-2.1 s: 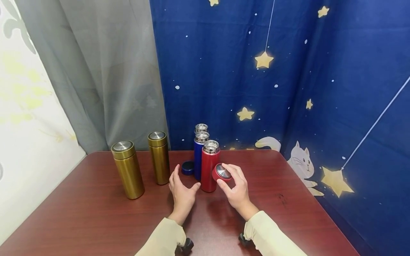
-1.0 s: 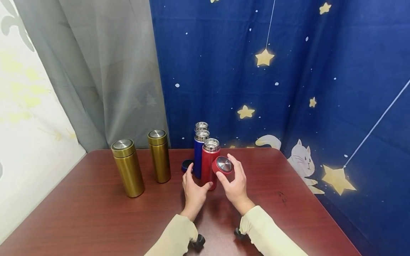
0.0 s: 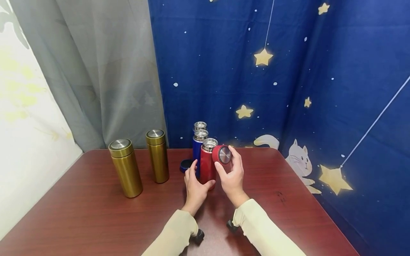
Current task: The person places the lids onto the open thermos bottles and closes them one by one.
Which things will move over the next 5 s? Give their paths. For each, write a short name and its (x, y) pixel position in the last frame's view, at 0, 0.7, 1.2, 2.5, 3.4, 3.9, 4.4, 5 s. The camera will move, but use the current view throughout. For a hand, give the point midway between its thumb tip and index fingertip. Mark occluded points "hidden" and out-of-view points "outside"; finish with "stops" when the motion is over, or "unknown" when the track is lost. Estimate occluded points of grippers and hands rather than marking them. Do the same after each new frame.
red thermos lid with steel top: (222, 154) (219, 148) (218, 145) (213, 142) (210, 144) stops
left hand: (201, 170) (203, 169) (204, 166) (205, 166) (205, 167) (205, 166) (206, 155) (206, 155)
right hand: (219, 155) (217, 148) (215, 146) (207, 141) (205, 144) (207, 146) (207, 146) (204, 146)

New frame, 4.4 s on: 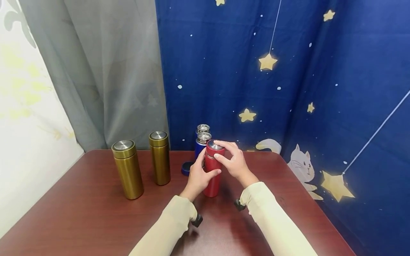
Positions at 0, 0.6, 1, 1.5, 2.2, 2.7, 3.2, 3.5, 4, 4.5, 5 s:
right hand: (211, 148) (208, 149) (208, 148) (212, 149) (210, 150) (208, 147) (220, 146) (227, 147) (220, 143) (227, 149) (217, 148)

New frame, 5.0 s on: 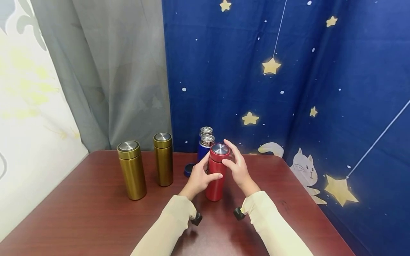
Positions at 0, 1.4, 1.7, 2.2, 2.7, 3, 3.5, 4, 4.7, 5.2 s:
right hand: (221, 150) (216, 152) (214, 153) stops

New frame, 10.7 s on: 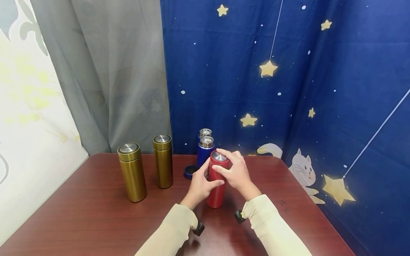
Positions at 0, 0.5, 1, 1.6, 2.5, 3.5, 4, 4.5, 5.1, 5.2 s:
red thermos bottle: (217, 184) (217, 185) (218, 183) (227, 182) (240, 182) (247, 182) stops
red thermos lid with steel top: (220, 158) (220, 158) (222, 158) (230, 157) (245, 157) (254, 158) stops
left hand: (215, 167) (214, 168) (210, 175) (201, 172) (196, 155) (200, 154) (201, 156) stops
right hand: (211, 159) (212, 159) (213, 158) (221, 157) (237, 157) (246, 157) (248, 156) (252, 158) (259, 164) (259, 166)

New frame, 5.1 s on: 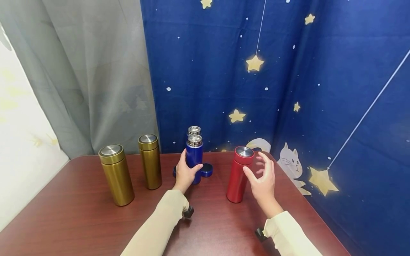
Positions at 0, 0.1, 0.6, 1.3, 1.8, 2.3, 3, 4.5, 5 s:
blue thermos bottle: (194, 160) (194, 160) (194, 161) (193, 163) (192, 164) (191, 166) (188, 168) (179, 171) (177, 172)
left hand: (190, 156) (190, 156) (189, 157) (188, 159) (187, 161) (186, 163) (184, 165) (175, 168) (173, 169)
right hand: (248, 160) (248, 163) (243, 172) (224, 183) (213, 185) (205, 181) (203, 179) (187, 181) (182, 184)

